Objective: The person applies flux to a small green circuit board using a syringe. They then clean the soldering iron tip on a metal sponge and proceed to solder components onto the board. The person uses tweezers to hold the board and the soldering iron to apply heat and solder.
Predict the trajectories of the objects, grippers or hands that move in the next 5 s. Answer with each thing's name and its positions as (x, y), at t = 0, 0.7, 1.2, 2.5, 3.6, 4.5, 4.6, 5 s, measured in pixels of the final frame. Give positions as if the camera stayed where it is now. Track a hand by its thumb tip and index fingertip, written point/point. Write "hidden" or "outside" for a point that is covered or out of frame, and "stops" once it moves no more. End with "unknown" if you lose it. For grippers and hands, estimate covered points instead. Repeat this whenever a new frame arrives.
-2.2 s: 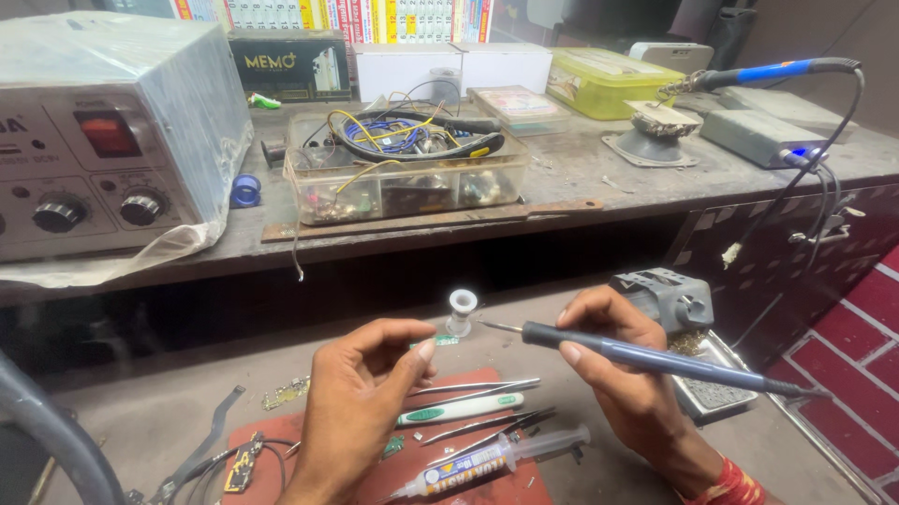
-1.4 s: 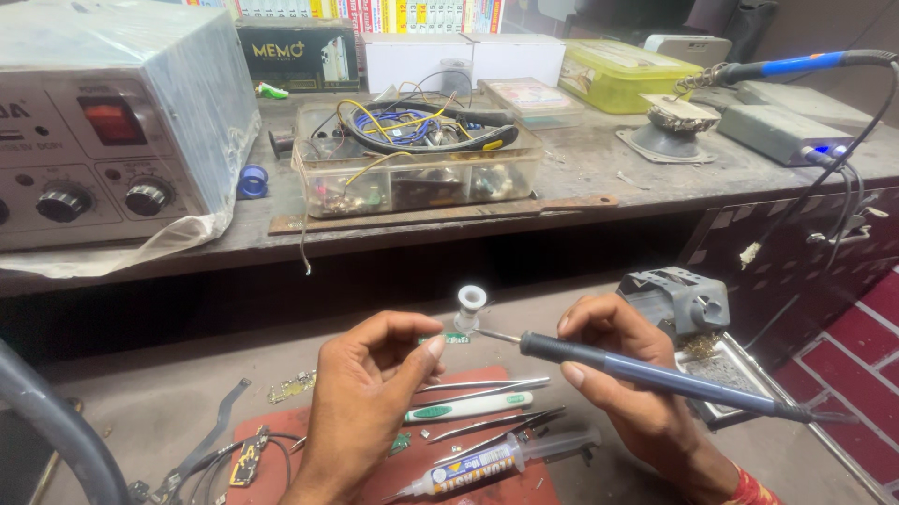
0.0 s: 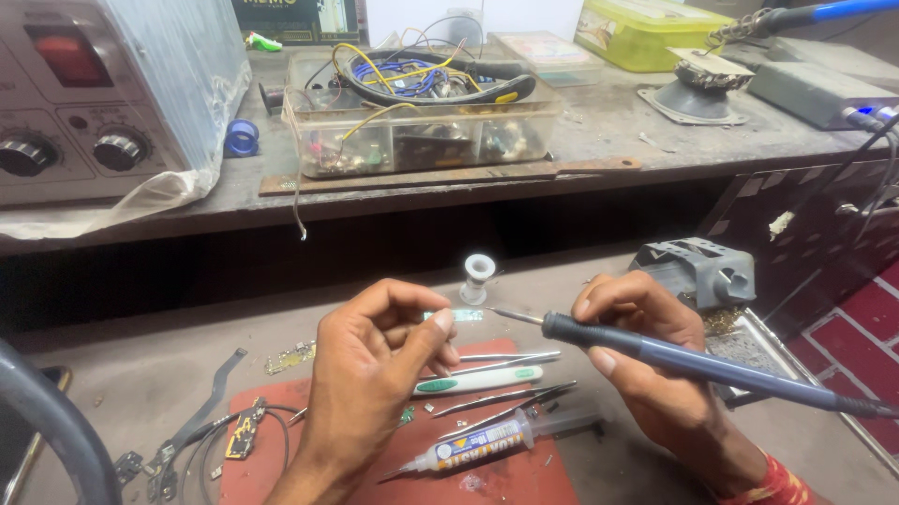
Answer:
blue-grey soldering iron with black grip: (677, 359) (669, 361) (675, 364) (689, 371) (680, 395) stops
left hand: (448, 322)/(452, 313) (445, 324)/(445, 323) (452, 328)/(454, 322) (452, 334)/(454, 320) (461, 332)/(470, 313) stops
right hand: (603, 360)/(589, 320) (609, 366)/(582, 329) (591, 355)/(589, 325) (596, 362)/(598, 332) (588, 377)/(597, 348) stops

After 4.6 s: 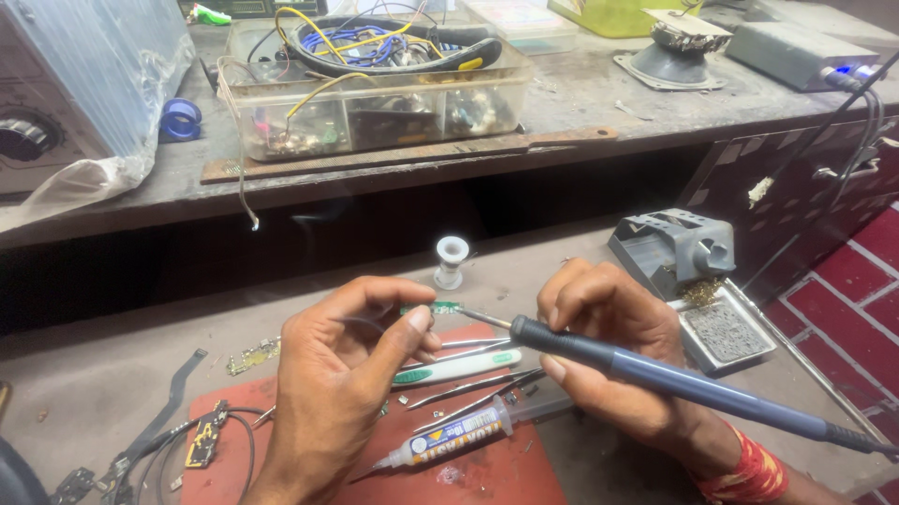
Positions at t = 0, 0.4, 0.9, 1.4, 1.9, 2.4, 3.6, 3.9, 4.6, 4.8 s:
right hand: (556, 363)/(562, 332) (559, 362)/(566, 335) (566, 363)/(574, 326) (573, 360)/(576, 320) (573, 360)/(576, 320) (575, 359)/(579, 321) (563, 365)/(569, 339) stops

